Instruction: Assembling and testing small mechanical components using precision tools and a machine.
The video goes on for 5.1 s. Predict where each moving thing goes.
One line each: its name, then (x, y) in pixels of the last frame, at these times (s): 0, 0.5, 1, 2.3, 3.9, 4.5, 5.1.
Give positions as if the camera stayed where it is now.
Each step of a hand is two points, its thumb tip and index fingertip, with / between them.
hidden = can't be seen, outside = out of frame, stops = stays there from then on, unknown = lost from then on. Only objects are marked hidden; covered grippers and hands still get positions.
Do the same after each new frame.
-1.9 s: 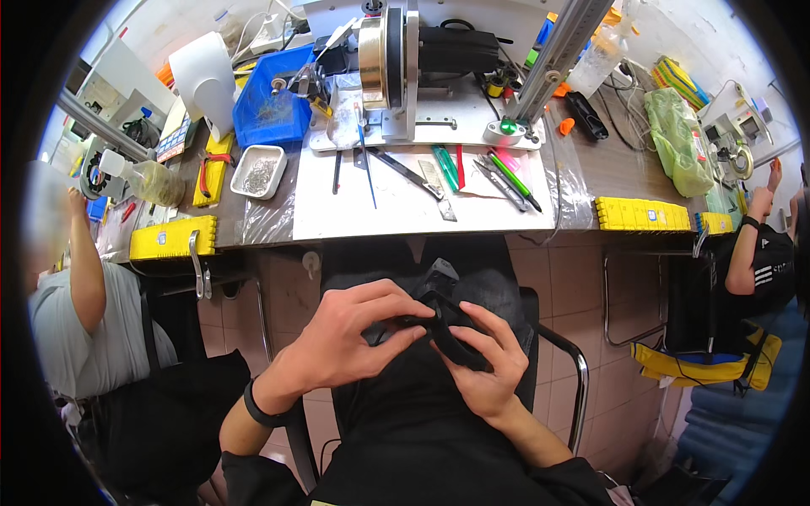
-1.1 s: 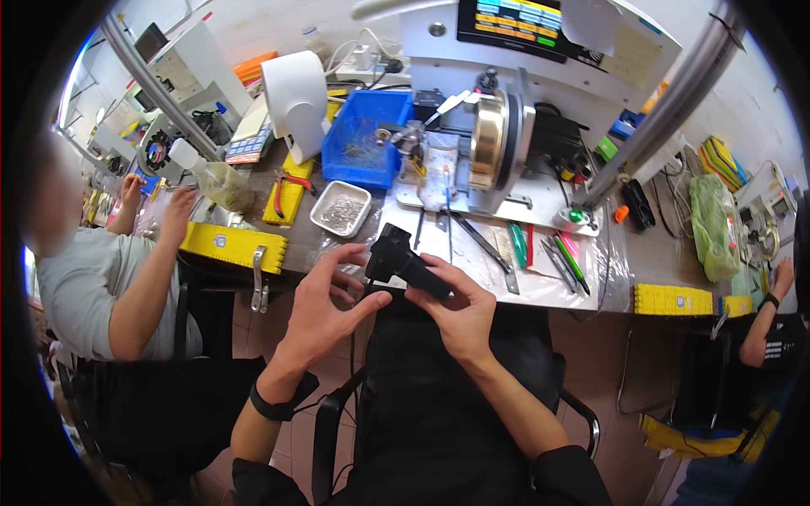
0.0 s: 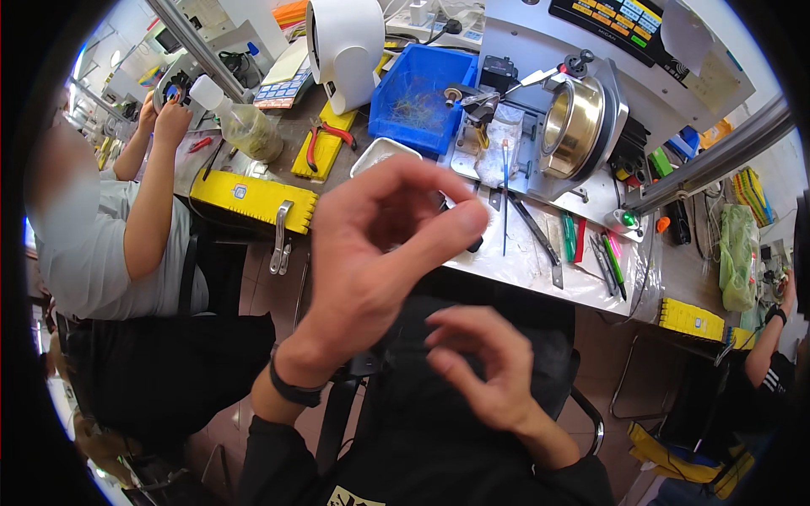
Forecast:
black wrist camera with strap and cable: (297, 383) (373, 377) (394, 378) (410, 379) (433, 374) (429, 364) (434, 362)
left hand: (478, 220)/(467, 201) (541, 215)/(534, 214) (564, 246)/(561, 243) (572, 271)/(565, 266) (501, 357)/(508, 337) (485, 349)/(485, 333) (486, 347)/(481, 339)
right hand: (432, 360)/(436, 317) (386, 414)/(410, 394) (393, 392)/(415, 411) (408, 407)/(427, 390) (465, 416)/(502, 382) (454, 410)/(467, 392) (468, 408)/(469, 409)

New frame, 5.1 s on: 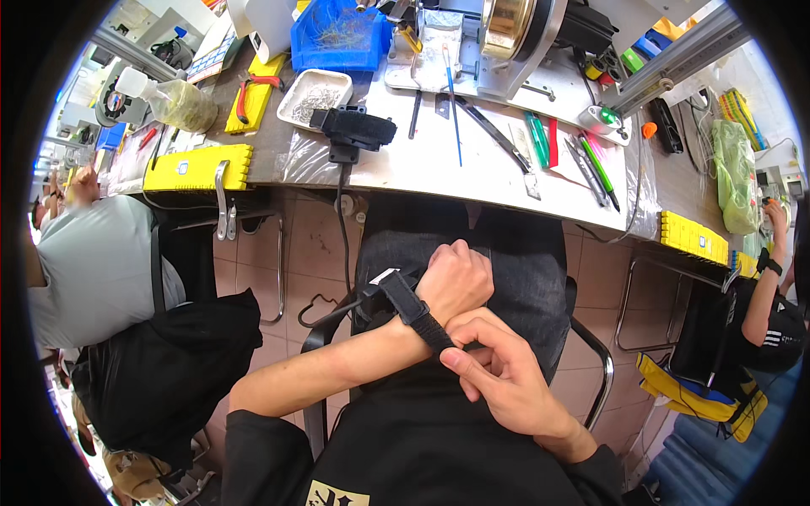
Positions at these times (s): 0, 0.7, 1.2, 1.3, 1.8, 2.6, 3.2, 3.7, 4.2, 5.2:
black wrist camera with strap and cable: (405, 304) (425, 310) (437, 321) (433, 324) (420, 325) (509, 287) (493, 316) (727, 350) (784, 351) (375, 298)
left hand: (467, 281)/(460, 273) (484, 323)/(501, 276) (499, 319)/(504, 268) (481, 322)/(497, 270) (486, 298)/(496, 254) (465, 359)/(495, 296) (448, 337)/(469, 292) (369, 332)/(367, 300) (279, 333)/(259, 322) (282, 336)/(273, 307)
right hand: (445, 355)/(447, 356) (445, 340)/(464, 317) (485, 321)/(510, 293) (487, 315)/(513, 290) (448, 376)/(494, 302) (497, 316)/(530, 285) (492, 343)/(509, 295) (711, 442)/(703, 425) (781, 343)/(787, 312) (410, 333)/(406, 283)

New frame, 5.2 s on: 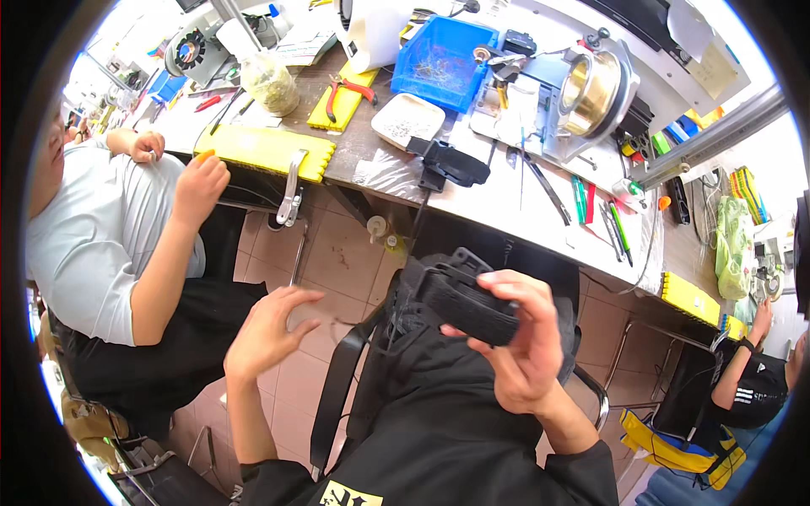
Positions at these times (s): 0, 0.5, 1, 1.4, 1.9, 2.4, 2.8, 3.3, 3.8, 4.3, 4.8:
black wrist camera with strap and cable: (462, 297) (413, 295) (397, 304) (409, 306) (421, 311) (426, 313) (431, 329) (441, 322) (397, 348) (388, 335) (421, 386)
left hand: (319, 329)/(315, 300) (402, 333)/(431, 302) (410, 284)/(403, 238) (416, 281)/(420, 224) (446, 297)/(453, 247) (447, 307)/(456, 244) (476, 331)/(487, 241) (476, 313)/(449, 188) (449, 187)/(479, 164) (517, 243)/(521, 218) (507, 436)/(503, 423)
right hand: (479, 333)/(500, 286) (433, 327)/(438, 278) (410, 333)/(422, 289) (420, 332)/(440, 292) (437, 344)/(457, 304) (444, 348)/(465, 313) (447, 360)/(463, 331) (451, 358)/(467, 328) (407, 371)/(428, 337) (468, 355)/(471, 319) (428, 346)/(429, 340)

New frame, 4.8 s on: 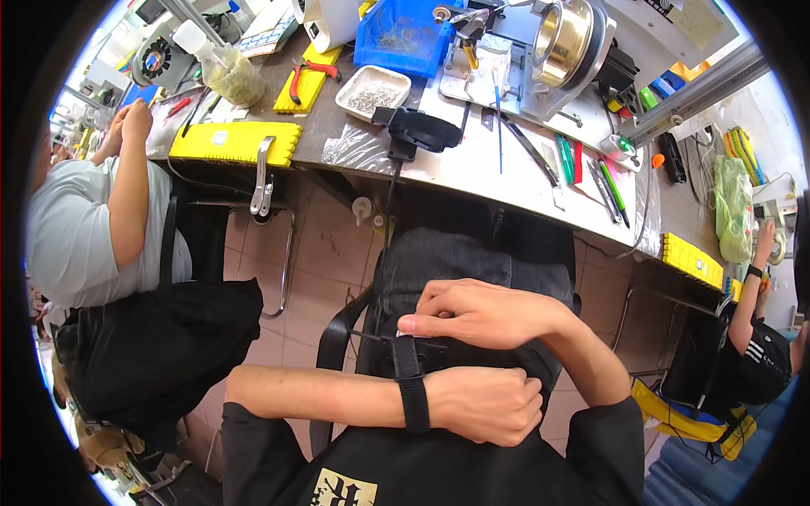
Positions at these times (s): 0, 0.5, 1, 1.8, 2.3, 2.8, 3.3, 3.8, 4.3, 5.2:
black wrist camera with strap and cable: (409, 371) (426, 369) (422, 343) (416, 295) (415, 297) (387, 303) (363, 309) (359, 324) (401, 324) (405, 334)
left hand: (506, 418)/(500, 404) (502, 404)/(500, 390) (521, 391)/(525, 376) (530, 174)/(528, 187) (526, 137)/(530, 154) (551, 117)/(536, 116) (487, 72)/(483, 77) (561, 213)/(550, 208) (549, 278)/(550, 269) (568, 330)/(557, 333)
right hand: (409, 329)/(415, 321) (415, 348)/(425, 334) (348, 330)/(340, 316) (429, 317)/(452, 275) (433, 310)/(449, 278) (404, 318)/(421, 287) (387, 323)/(394, 296) (462, 330)/(485, 312) (379, 272)/(431, 280) (350, 269)/(360, 261)

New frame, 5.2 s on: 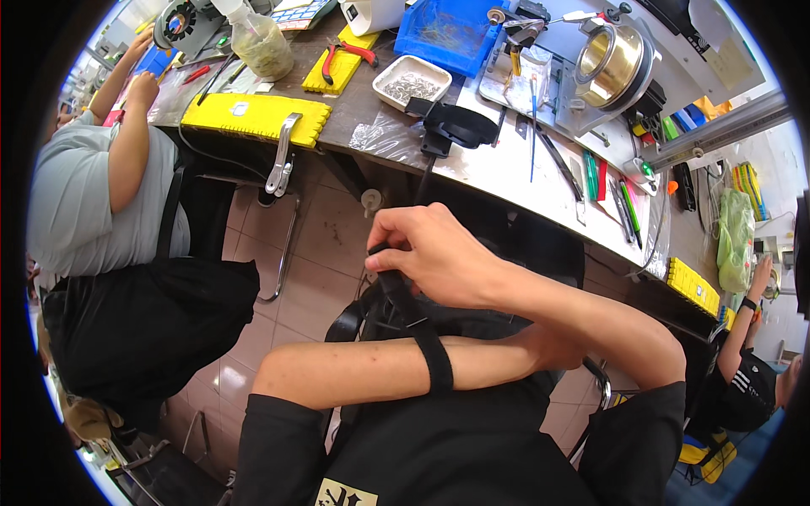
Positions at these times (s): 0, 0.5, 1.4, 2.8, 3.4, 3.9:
black wrist camera with strap and cable: (418, 331) (410, 327) (393, 318) (385, 315) (387, 327) (398, 334)
left hand: (573, 342)/(563, 344) (562, 287)/(546, 282) (600, 198)/(595, 220) (471, 1)/(492, 19) (581, 133)/(593, 141) (548, 63)/(534, 55)
right hand: (373, 259)/(383, 253) (385, 332)/(373, 309) (420, 354)/(406, 341) (401, 346)/(399, 264) (410, 295)/(384, 291) (384, 370)/(375, 286)

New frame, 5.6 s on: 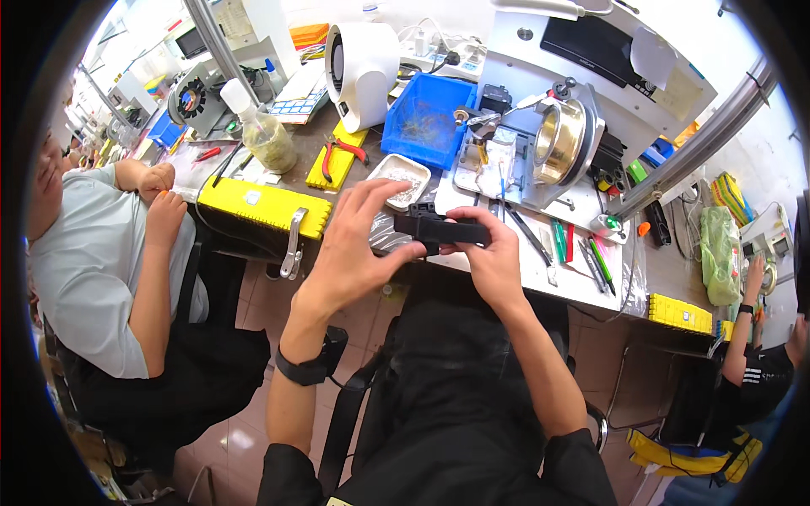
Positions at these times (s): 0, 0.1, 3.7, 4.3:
black wrist camera with strap and cable: (437, 230) (449, 234) (227, 144) (441, 335)
black wrist camera with strap and cable: (314, 359) (319, 366) (174, 387) (293, 445)
left hand: (414, 241)/(410, 193) (432, 259)/(434, 206) (192, 186)/(194, 134) (364, 320)/(386, 287)
right hand: (448, 232)/(450, 213) (462, 238)/(462, 218) (356, 451)/(340, 439) (368, 421)/(356, 400)

